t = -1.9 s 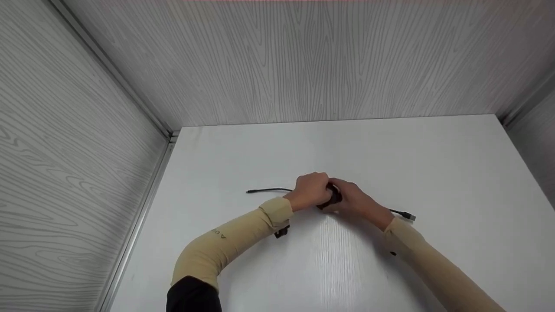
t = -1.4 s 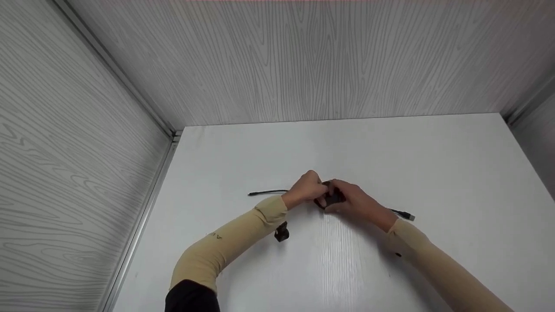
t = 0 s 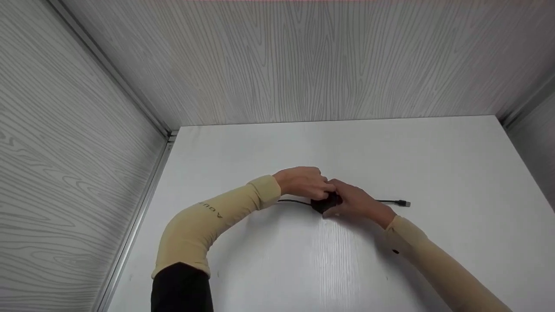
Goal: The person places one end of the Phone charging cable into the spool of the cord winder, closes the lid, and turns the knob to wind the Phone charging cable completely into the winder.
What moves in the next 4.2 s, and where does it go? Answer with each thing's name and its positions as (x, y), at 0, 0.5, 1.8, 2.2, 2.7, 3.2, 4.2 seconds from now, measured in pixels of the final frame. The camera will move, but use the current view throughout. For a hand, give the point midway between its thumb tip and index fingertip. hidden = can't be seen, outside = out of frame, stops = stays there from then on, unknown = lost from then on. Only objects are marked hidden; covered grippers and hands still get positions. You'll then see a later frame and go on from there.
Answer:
left hand: (313, 186) (321, 195) (314, 190) (314, 191) (316, 186) (316, 190) (314, 193)
right hand: (318, 197) (316, 195) (310, 195) (317, 184) (317, 186) (318, 186) (314, 200)

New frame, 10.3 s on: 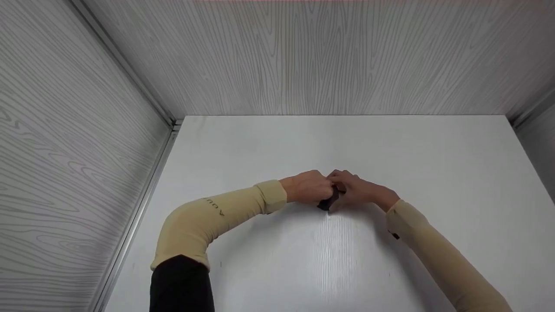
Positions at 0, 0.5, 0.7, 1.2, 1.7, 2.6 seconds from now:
left hand: (316, 191) (323, 196) (329, 198) (331, 197) (320, 189) (297, 185)
right hand: (322, 196) (321, 191) (322, 187) (323, 184) (320, 189) (320, 188)

